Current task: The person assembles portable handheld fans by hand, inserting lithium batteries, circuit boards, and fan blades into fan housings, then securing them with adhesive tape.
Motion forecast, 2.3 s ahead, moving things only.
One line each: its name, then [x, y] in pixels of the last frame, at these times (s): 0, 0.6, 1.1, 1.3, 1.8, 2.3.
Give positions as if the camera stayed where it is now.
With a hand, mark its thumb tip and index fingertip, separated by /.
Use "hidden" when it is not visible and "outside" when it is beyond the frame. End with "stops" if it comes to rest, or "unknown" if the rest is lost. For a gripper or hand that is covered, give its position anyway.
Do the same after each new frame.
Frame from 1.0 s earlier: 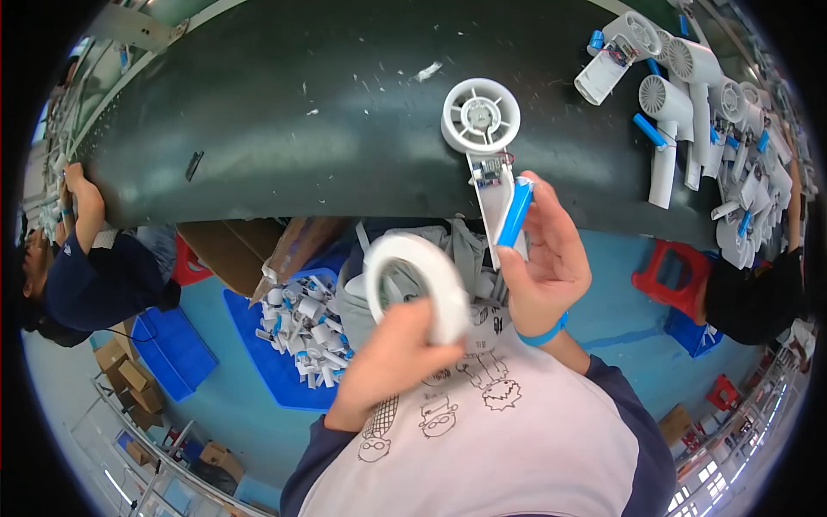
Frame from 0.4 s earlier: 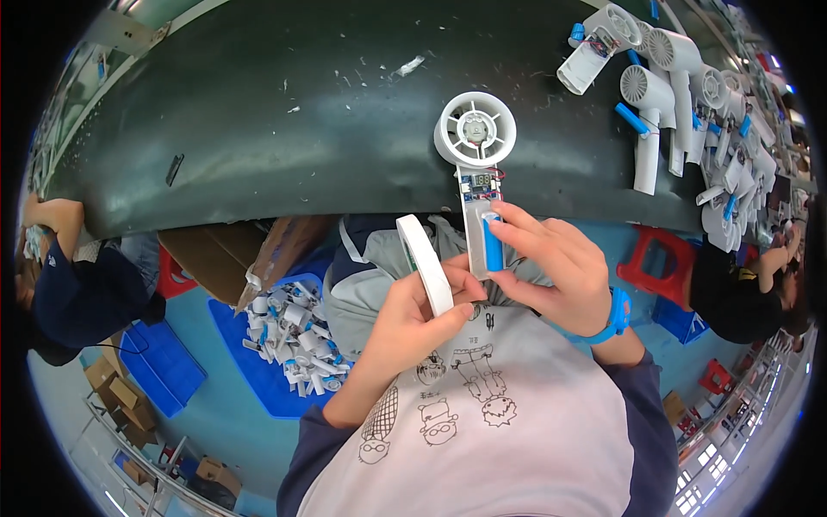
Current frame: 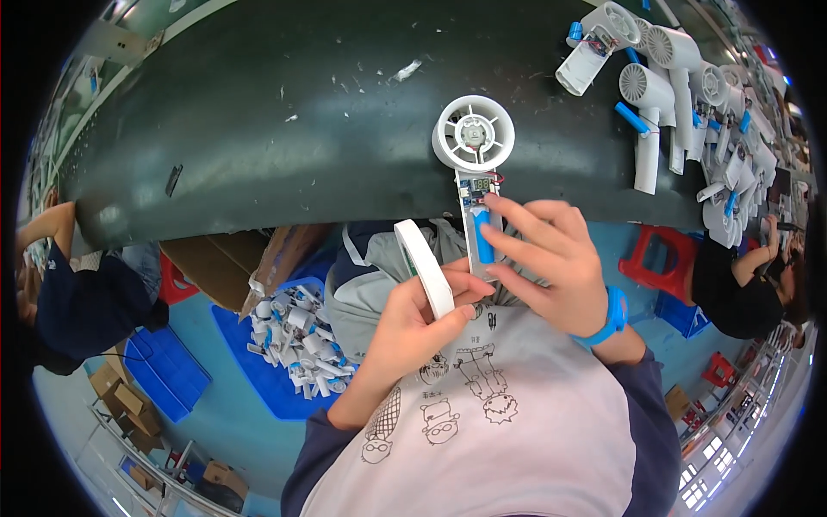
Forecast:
white tape roll: [425, 270] [408, 265] [488, 281] [464, 296] [441, 239] [318, 251]
white handheld fan with blue battery: [477, 178] outside hidden hidden hidden hidden
left hand: [467, 314]/[483, 288] [456, 330]/[443, 319] [486, 388]/[495, 358] [458, 417]/[511, 333] [446, 357]/[442, 314] [343, 330]/[331, 274]
right hand: [511, 260]/[498, 218] outside [485, 52]/[401, 58] [493, 74]/[407, 67] outside [516, 32]/outside

